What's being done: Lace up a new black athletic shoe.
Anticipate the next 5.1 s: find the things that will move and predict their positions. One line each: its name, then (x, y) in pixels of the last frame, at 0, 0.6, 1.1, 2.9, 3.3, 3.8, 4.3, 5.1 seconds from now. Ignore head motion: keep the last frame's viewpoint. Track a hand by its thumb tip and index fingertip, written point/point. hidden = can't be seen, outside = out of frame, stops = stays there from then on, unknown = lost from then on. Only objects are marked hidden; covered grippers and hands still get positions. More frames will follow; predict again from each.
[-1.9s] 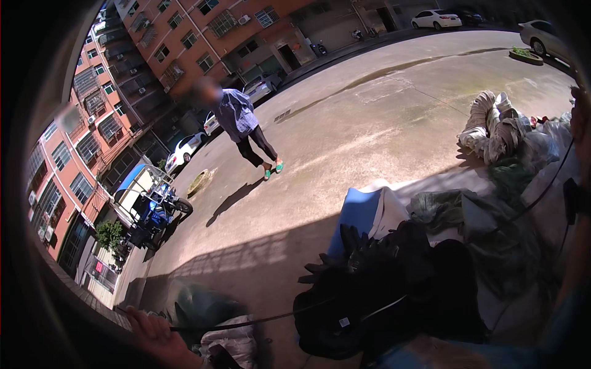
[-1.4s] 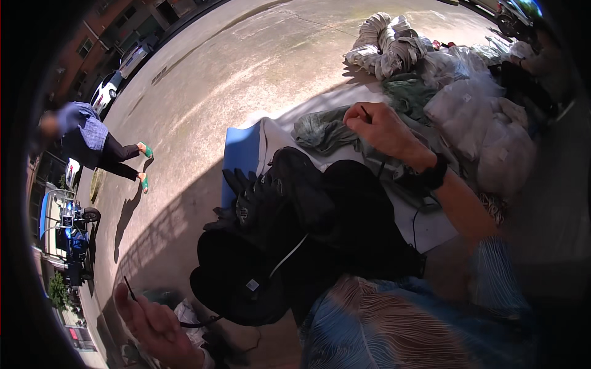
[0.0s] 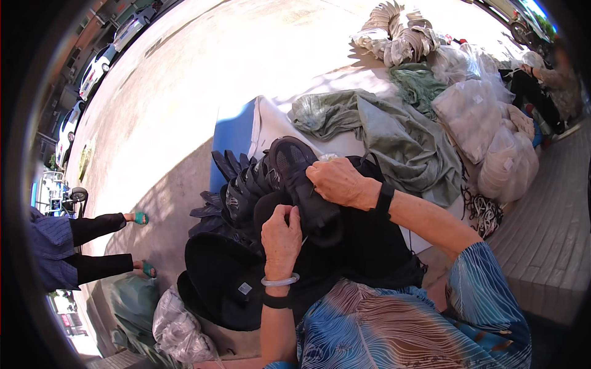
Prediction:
black shoelace: (297, 189) (303, 184) (307, 178) (299, 178) (300, 179) (293, 185) (298, 184) (302, 181)
left hand: (295, 207)/(291, 210) (295, 215)/(292, 218) (290, 187)/(287, 184) (277, 196)/(274, 191) (284, 194)/(280, 191) (269, 200)/(265, 200) (295, 218)/(290, 223) (292, 219)/(287, 222)
right hand: (318, 183)/(318, 179) (328, 191)/(332, 180) (328, 197)/(332, 188) (323, 202)/(336, 196) stops

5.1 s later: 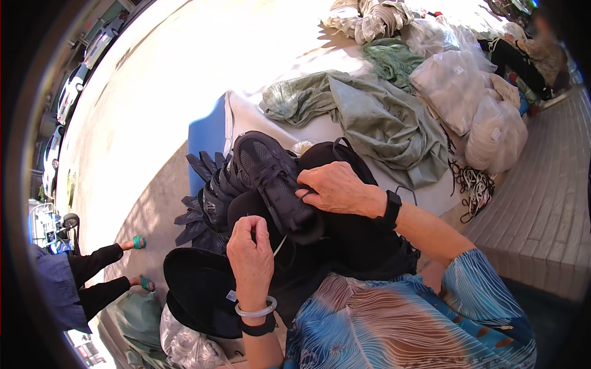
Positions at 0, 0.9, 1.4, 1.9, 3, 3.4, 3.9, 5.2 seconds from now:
black shoelace: (272, 178) (286, 183) (271, 179) (260, 181) (274, 179) (275, 178) (283, 179) (269, 192)
left hand: (266, 220)/(262, 224) (259, 190)/(256, 185) (261, 190)/(259, 185) (261, 188)/(257, 184) (269, 187)/(263, 182) (270, 190)/(263, 184) (270, 187)/(265, 185) (285, 228)/(275, 232)
right hand: (302, 196)/(309, 187) (332, 206)/(338, 202) (283, 184)/(284, 177) (272, 183)/(273, 177) (278, 179)/(277, 174) (284, 177)/(282, 172) (292, 178)/(290, 170) (285, 192)/(273, 175)

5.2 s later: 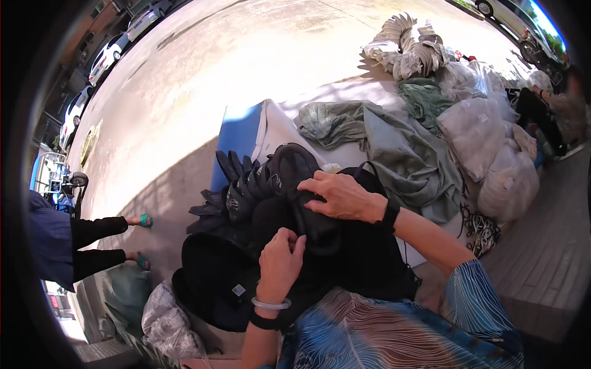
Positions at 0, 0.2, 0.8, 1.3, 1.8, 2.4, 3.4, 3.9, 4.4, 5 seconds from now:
black shoelace: (297, 203) (298, 209) (297, 209) (304, 194) stops
left hand: (305, 238)/(294, 240) (313, 250)/(301, 251) (311, 269)/(306, 271) (286, 202)/(285, 197) (286, 199)/(283, 194) (284, 199)/(283, 193) (285, 201)/(282, 195) (286, 200)/(283, 194) (282, 189)/(280, 185) (281, 197)/(278, 191)
right hand: (313, 205)/(304, 188) (314, 209)/(305, 191) (312, 202)/(305, 188) (324, 194)/(324, 188) (335, 193)/(334, 187) (332, 194)/(331, 188) (333, 193)/(333, 189) (333, 194)/(332, 188) (335, 194)/(333, 189) (321, 194)/(318, 187)

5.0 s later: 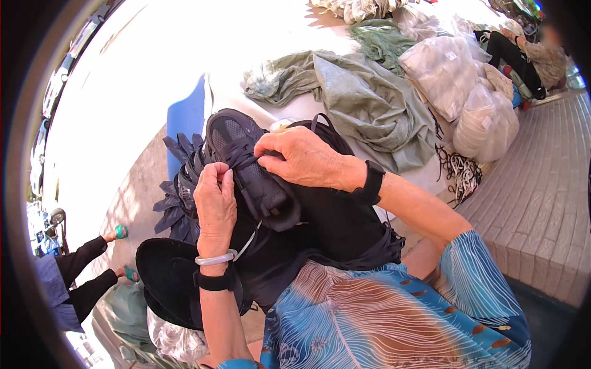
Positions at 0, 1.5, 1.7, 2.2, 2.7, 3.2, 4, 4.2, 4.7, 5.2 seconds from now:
black shoelace: (245, 161) (238, 171) (245, 174) (256, 174) (257, 173) (257, 175) (260, 188) (258, 191) (240, 169) (239, 170)
left hand: (223, 175)/(219, 168) (223, 170)/(217, 171) (224, 168)/(219, 170) (227, 171)/(219, 172) (225, 172)/(218, 173) (223, 172)/(217, 174) (229, 182)/(227, 190) (239, 188)/(236, 203) (238, 181)/(232, 189) (231, 169)/(230, 183)
right hand: (263, 163)/(260, 154) (251, 176)/(248, 168) (268, 202)/(263, 193) (277, 244)/(271, 236) (281, 241)/(274, 233) (275, 249)/(272, 243) (304, 271)/(303, 266) (298, 286)/(295, 279) (266, 193)/(257, 173) (259, 195)/(249, 169)

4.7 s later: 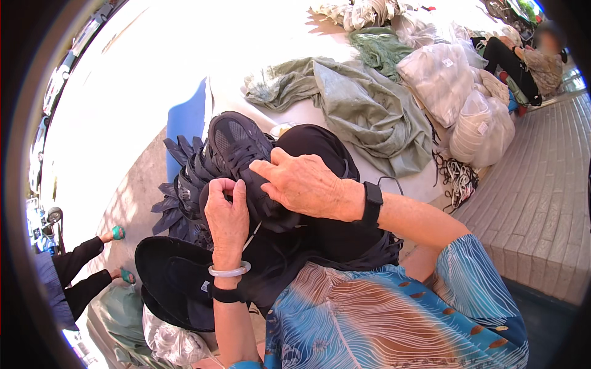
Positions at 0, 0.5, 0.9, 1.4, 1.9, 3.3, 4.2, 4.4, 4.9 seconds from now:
black shoelace: (244, 168) (242, 170) (250, 167) (260, 160) (259, 161) (243, 180) (223, 203) (222, 208) (235, 216)
left hand: (241, 180)/(235, 187) (234, 168)/(232, 182) (265, 224)/(257, 229) (267, 208)/(278, 210) (264, 201)/(275, 209) (230, 243)/(244, 248) (177, 245)/(194, 252) (183, 244)/(201, 243) (153, 266)/(174, 271)
right hand: (269, 191)/(261, 171) (262, 194)/(253, 169) (291, 176)/(285, 158) (303, 160)/(308, 159) (294, 179)/(307, 174) (292, 201)/(307, 201) (284, 244)/(275, 231) (290, 274)/(298, 264) outside

